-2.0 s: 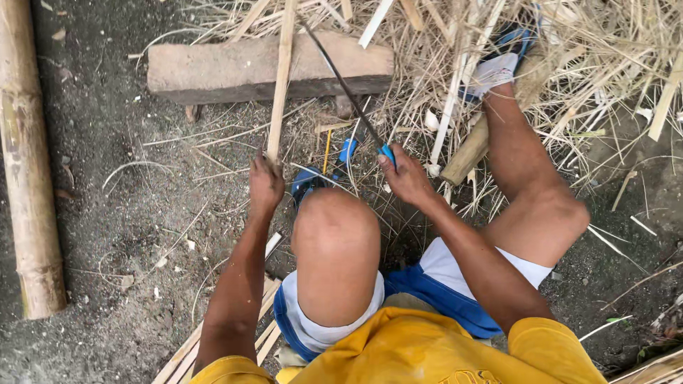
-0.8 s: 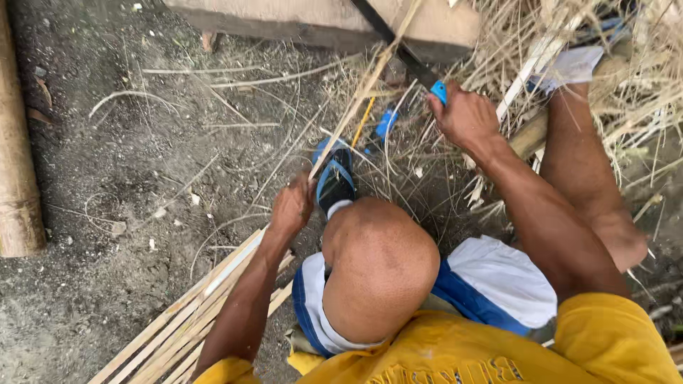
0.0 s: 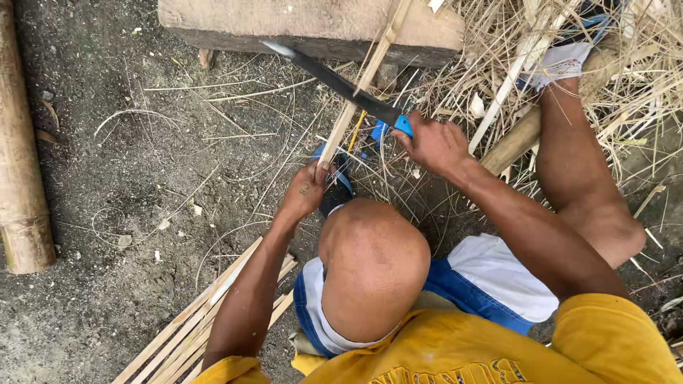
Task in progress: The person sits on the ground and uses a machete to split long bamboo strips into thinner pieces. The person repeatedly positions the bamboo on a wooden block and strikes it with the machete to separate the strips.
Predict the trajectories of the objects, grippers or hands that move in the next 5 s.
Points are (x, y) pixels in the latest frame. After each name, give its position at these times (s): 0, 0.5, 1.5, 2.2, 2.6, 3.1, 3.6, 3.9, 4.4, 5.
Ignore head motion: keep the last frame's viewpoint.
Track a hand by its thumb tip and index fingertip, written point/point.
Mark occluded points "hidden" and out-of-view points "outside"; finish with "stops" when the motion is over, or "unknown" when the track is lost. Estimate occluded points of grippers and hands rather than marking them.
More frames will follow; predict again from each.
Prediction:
machete with blue handle: (347, 91) (384, 76) (418, 43) (339, 121) (353, 119) (440, 33) (413, 52) (473, 84) (462, 76) (429, 99)
long thin bamboo strip: (361, 90) (354, 107) (359, 96) (368, 87) (359, 86) (292, 163) (207, 197) (145, 17) (377, 6) (352, 123)
left hand: (325, 162)/(331, 173) (303, 193)/(309, 199) (307, 187)/(298, 188) (329, 157)/(331, 166) (308, 173)/(311, 179) (285, 175)/(283, 161) (292, 109)/(298, 97) (160, 35)/(183, 39) (342, 96)/(338, 103) (316, 72)/(325, 76)
right hand: (391, 140)/(412, 138) (447, 100)/(467, 106) (441, 99)/(464, 96) (387, 167)/(407, 157) (421, 120)/(443, 111) (462, 91)/(483, 95) (445, 121)/(460, 125) (450, 125)/(457, 129) (439, 129)/(452, 137) (474, 160)/(479, 155)

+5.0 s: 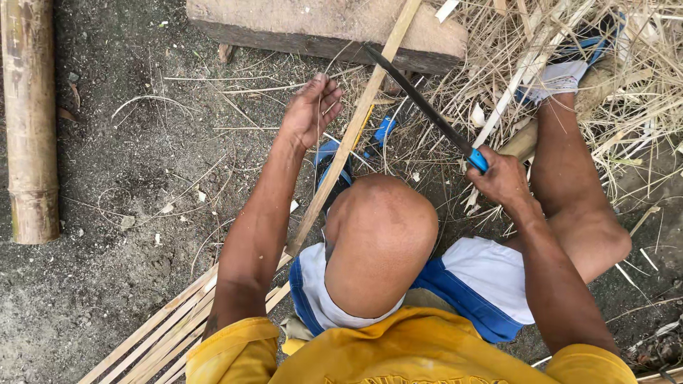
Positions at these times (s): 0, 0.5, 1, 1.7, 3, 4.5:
machete with blue handle: (429, 110) (387, 72) (331, 137) (362, 92) (376, 82) (404, 66)
long thin bamboo strip: (354, 128) (352, 126) (352, 110) (328, 142) (338, 145) (354, 114)
left hand: (323, 77)/(331, 82) (348, 150)/(354, 146) (316, 172)/(313, 169) (307, 174)/(301, 175) (310, 184)/(305, 186) (357, 117)/(354, 104)
right hand: (470, 170)/(475, 165) (420, 135)/(435, 134) (395, 143)/(413, 130) (408, 142)/(430, 131) (413, 139)/(434, 129) (429, 130)/(442, 131)

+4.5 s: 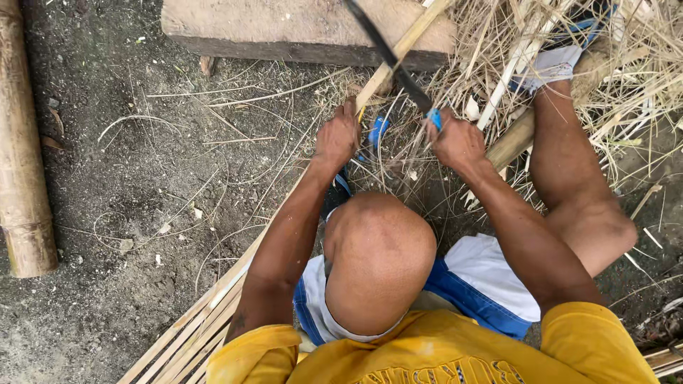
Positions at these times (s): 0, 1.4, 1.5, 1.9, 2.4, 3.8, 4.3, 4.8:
machete with blue handle: (395, 64) (415, 52) (345, 105) (351, 115) (448, 41) (359, 105) (383, 69) (401, 70)
long thin bamboo strip: (347, 115) (341, 127) (345, 114) (340, 118) (330, 122) (359, 98) (361, 104) (328, 128)
left hand: (350, 119)/(347, 105) (311, 191)/(302, 190) (317, 175)/(310, 172) (299, 194)/(290, 192) (270, 224)/(264, 223) (332, 143)/(330, 139) (345, 141)/(349, 142) (303, 188)/(292, 191)
right hand: (424, 128)/(438, 127) (440, 103)/(462, 106) (401, 152)/(419, 138) (416, 128)/(435, 111) (460, 91)/(476, 102) (422, 123)/(447, 115) (409, 117)/(429, 118) (435, 127)/(455, 124)

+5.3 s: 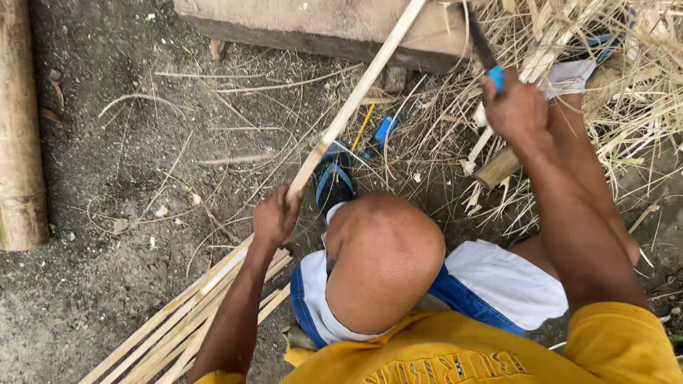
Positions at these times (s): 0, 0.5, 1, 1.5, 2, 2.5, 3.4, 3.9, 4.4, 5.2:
machete with blue handle: (478, 41) (361, 98) (330, 137) (424, 29) (368, 124) (362, 100) (445, 39) (317, 113) (288, 137) (433, 28)
long thin bamboo strip: (341, 119) (344, 130) (347, 124) (338, 120) (341, 123) (333, 140) (292, 191) (172, 343) (132, 356) hidden
left hand: (301, 192)/(291, 192) (310, 189)/(309, 205) (327, 161)/(323, 169) (305, 179)/(299, 183) (299, 179)/(295, 188) (311, 159)/(313, 154) (332, 141)/(330, 134) (283, 241)/(276, 225) (260, 224)/(241, 196) outside
right hand: (482, 79)/(502, 86) (418, 142)/(437, 131) (402, 159)/(420, 149) (458, 92)/(476, 97) (438, 138)/(457, 124) (402, 156)/(419, 150) (463, 97)/(481, 96) (367, 151)/(377, 144) (335, 164)/(352, 159) (423, 87)/(432, 92)

